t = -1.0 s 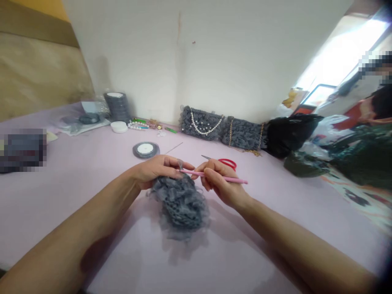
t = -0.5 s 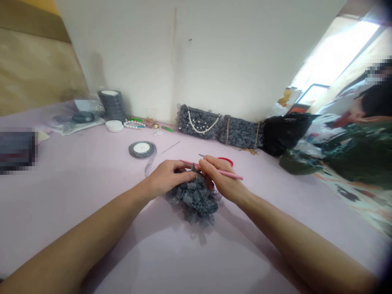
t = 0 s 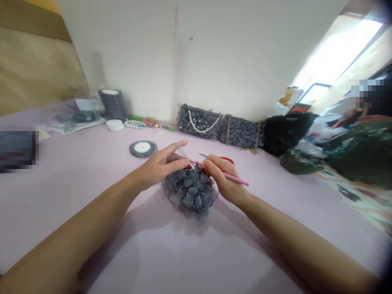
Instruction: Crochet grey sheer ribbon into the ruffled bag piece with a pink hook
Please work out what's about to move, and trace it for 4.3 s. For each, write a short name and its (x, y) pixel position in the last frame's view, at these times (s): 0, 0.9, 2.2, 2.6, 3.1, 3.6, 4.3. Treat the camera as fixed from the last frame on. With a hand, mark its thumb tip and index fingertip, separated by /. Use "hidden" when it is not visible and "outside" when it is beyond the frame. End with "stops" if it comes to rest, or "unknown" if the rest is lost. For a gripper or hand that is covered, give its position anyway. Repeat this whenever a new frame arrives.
pink crochet hook: (218, 171) (223, 175) (219, 179) (217, 178) (211, 177) (206, 179) (211, 181)
grey ruffled crochet piece: (190, 191) (187, 192) (182, 188) (193, 197) (190, 196) (194, 193) (186, 204)
left hand: (189, 159)/(187, 141) (188, 171)/(186, 142) (182, 168)/(184, 150) (192, 177)/(197, 162) (182, 162)/(184, 158) (197, 172)/(188, 146) (193, 171)/(196, 151)
right hand: (202, 161)/(211, 176) (210, 166)/(200, 174) (205, 171)/(192, 172) (202, 166)/(201, 180) (201, 168)/(202, 179) (198, 172)/(204, 181) (203, 177)/(204, 183)

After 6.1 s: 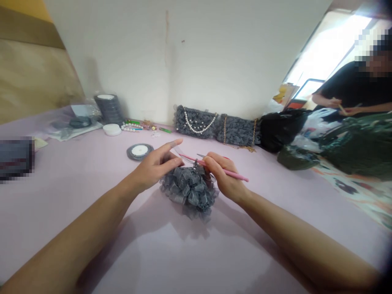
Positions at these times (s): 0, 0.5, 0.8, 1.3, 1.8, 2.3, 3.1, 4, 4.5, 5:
pink crochet hook: (214, 167) (218, 172) (220, 173) (202, 179) (213, 177) (212, 173) (202, 177) (206, 180) (205, 180) (209, 175)
grey ruffled crochet piece: (190, 189) (188, 192) (186, 188) (184, 186) (181, 187) (191, 200) (190, 196) (187, 205) (172, 205) (182, 207)
left hand: (182, 158)/(181, 141) (185, 170)/(181, 140) (183, 167)/(178, 138) (190, 166)/(180, 145) (182, 168)/(179, 150) (187, 172)/(191, 157) (194, 167)/(185, 150) (193, 170)/(189, 150) (180, 172)/(185, 155) (185, 176)/(191, 164)
right hand: (202, 156)/(212, 173) (205, 163)/(200, 176) (207, 164)/(203, 180) (193, 173)/(197, 181) (203, 170)/(191, 172) (201, 162)/(200, 176) (195, 172)/(200, 180) (199, 177)/(201, 182) (197, 179)/(198, 184) (199, 169)/(197, 181)

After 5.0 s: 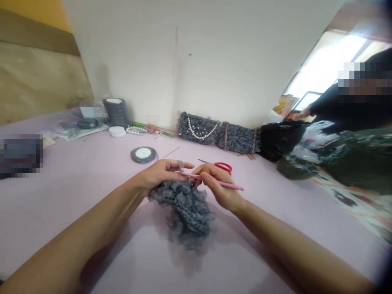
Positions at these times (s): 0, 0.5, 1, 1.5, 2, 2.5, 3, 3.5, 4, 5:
pink crochet hook: (211, 180) (210, 174) (215, 175) (218, 176) (220, 178) (221, 180) (203, 184) (216, 183) (213, 179) (204, 185)
grey ruffled crochet piece: (184, 209) (194, 201) (190, 191) (189, 193) (190, 193) (188, 187) (184, 189) (182, 190) (193, 200) (191, 204)
left hand: (188, 180)/(193, 168) (195, 174)/(192, 164) (186, 163)/(187, 149) (189, 174)/(192, 154) (182, 171)/(188, 151) (185, 172)/(186, 146) (193, 170)/(188, 157) (183, 173)/(187, 160) (192, 179)/(198, 169) (193, 175)/(190, 157)
right hand: (202, 173)/(200, 184) (198, 165)/(205, 180) (204, 164)/(206, 178) (212, 166)/(201, 177) unknown

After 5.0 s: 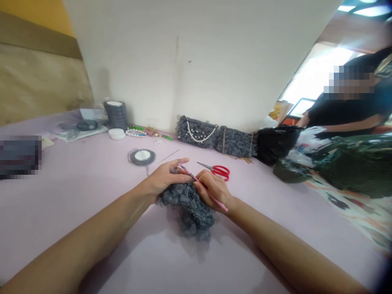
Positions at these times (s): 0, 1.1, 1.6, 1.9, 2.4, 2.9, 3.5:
pink crochet hook: (203, 187) (206, 185) (208, 177) (207, 178) (209, 186) (207, 193) (212, 194)
grey ruffled crochet piece: (190, 206) (194, 215) (194, 205) (194, 203) (191, 188) (189, 193) (189, 194)
left hand: (193, 178)/(189, 160) (195, 186)/(197, 177) (195, 180)/(192, 164) (194, 180)/(190, 161) (194, 177)/(191, 154) (194, 181)/(195, 166) (190, 184)/(189, 185)
right hand: (196, 183)/(200, 189) (197, 177)/(199, 186) (197, 168)/(205, 183) (199, 169)/(208, 183) (203, 184)/(203, 189) (200, 188)/(201, 193) (197, 193)/(199, 183)

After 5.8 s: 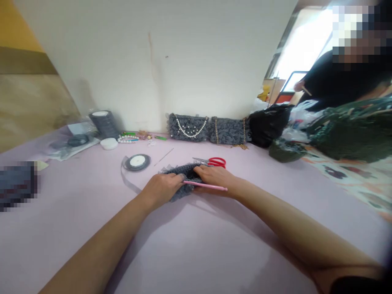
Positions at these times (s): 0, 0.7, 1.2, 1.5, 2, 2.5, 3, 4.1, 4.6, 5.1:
pink crochet hook: (205, 185) (189, 164) (182, 161) (182, 159) (204, 176) (205, 187) (204, 178) (202, 174) (203, 173) (205, 170)
grey ruffled crochet piece: (185, 180) (182, 181) (178, 180) (178, 178) (183, 193) (181, 196) (178, 191) stops
left hand: (181, 182)/(179, 185) (174, 172)/(167, 181) (172, 171)/(163, 181) (173, 170)/(164, 180) (185, 179)/(183, 183) (184, 182)/(183, 182) (174, 169)/(181, 171) (185, 176)/(179, 155) (182, 179)/(176, 152) (179, 177)/(177, 153)
right hand: (193, 191)/(197, 179) (195, 166)/(196, 159) (183, 192)/(184, 190) (193, 178)/(197, 186) (188, 172)/(186, 173) (183, 181)/(188, 190) (190, 172)/(193, 183) (193, 166)/(193, 181) (192, 165)/(195, 180) (194, 164)/(196, 178)

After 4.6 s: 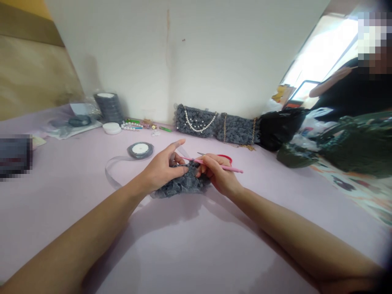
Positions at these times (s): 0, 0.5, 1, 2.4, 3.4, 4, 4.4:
pink crochet hook: (213, 165) (216, 163) (220, 166) (211, 177) (215, 167) (215, 168) (207, 181)
grey ruffled crochet piece: (183, 181) (185, 180) (185, 180) (179, 187) (181, 192) (192, 190) (192, 193)
left hand: (189, 170)/(185, 141) (186, 167)/(185, 143) (183, 169)/(184, 143) (187, 170)/(191, 155) (177, 171)/(190, 159) (186, 158)/(184, 161) (192, 166)/(182, 133)
right hand: (202, 156)/(202, 172) (204, 154)/(204, 170) (206, 160)/(200, 174) (199, 175)/(199, 178) (203, 161)/(196, 170) (199, 158)/(209, 172) (196, 168)/(205, 178)

